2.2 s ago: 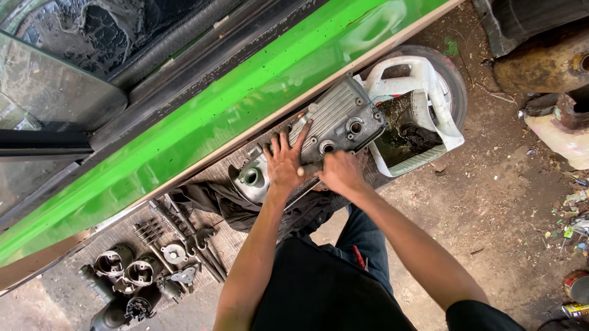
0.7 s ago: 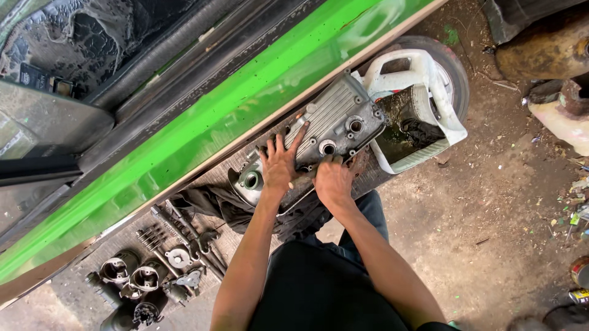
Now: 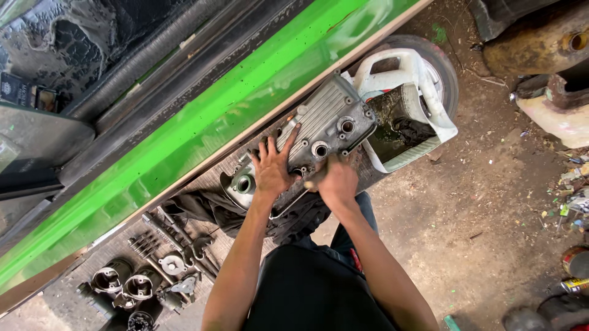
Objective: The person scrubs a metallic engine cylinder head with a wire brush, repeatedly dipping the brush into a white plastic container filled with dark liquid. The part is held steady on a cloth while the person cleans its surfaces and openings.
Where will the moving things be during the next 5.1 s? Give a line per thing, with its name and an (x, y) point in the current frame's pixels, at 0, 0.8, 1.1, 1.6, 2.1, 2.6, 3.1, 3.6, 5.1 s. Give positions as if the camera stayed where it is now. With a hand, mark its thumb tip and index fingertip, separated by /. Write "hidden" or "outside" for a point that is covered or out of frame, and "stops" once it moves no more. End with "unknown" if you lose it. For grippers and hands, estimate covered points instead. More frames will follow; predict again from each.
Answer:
wire brush with wooden handle: (320, 176) (316, 188) (310, 181) (308, 177) (319, 158) (322, 161) (318, 173) (351, 148) (363, 136)
left hand: (302, 180)/(295, 125) (299, 178)/(293, 124) (298, 179)/(292, 125) (300, 177)/(294, 123) (300, 177)/(294, 127) (300, 177)/(294, 122) (300, 178)/(293, 124) (300, 178)/(293, 125) (297, 190)/(285, 135)
right hand: (319, 168)/(327, 163) (312, 174)/(319, 171) (317, 175)/(324, 165) (315, 178)/(323, 164) (315, 157)/(323, 159) (317, 154)/(324, 159) (319, 168)/(324, 163) (335, 145)/(338, 154) (338, 136)/(335, 143)

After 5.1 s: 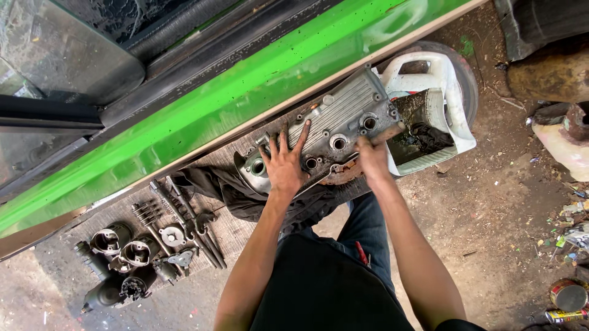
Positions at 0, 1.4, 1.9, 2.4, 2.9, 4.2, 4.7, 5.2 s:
wire brush with wooden handle: (381, 137) (380, 138) (357, 146) (354, 146) (332, 194) (354, 184) (357, 170) (378, 173)
left hand: (308, 180)/(306, 123) (310, 176)/(308, 119) (311, 177)/(308, 119) (310, 178)/(307, 120) (308, 176)/(308, 119) (287, 179)/(275, 132) stops
right hand: (356, 133)/(352, 140) (362, 137)/(359, 143) (354, 144)/(353, 158) (339, 149)/(336, 159) (323, 177)/(322, 175) (340, 210)/(340, 161) (355, 180)/(359, 158) (369, 184)/(378, 171)

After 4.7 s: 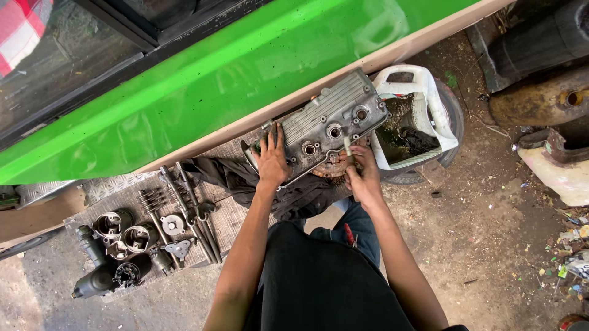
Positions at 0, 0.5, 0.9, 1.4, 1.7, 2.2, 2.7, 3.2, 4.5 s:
wire brush with wooden handle: (351, 159) (370, 163) (359, 165) (356, 164) (331, 164) (335, 159) stops
left hand: (286, 170)/(277, 123) (289, 169)/(277, 123) (292, 170)/(278, 122) (291, 166)/(278, 119) (297, 166)/(278, 120) (295, 168)/(279, 121) (295, 165)/(280, 120) (298, 166)/(280, 121) (296, 170)/(279, 124)
right hand: (349, 168)/(353, 148) (362, 174)/(370, 162) (358, 173)/(359, 167) (353, 177)/(358, 158) (337, 177)/(337, 158) (332, 184)/(338, 157) (344, 184)/(340, 161) (348, 183)/(340, 157) (355, 176)/(339, 159)

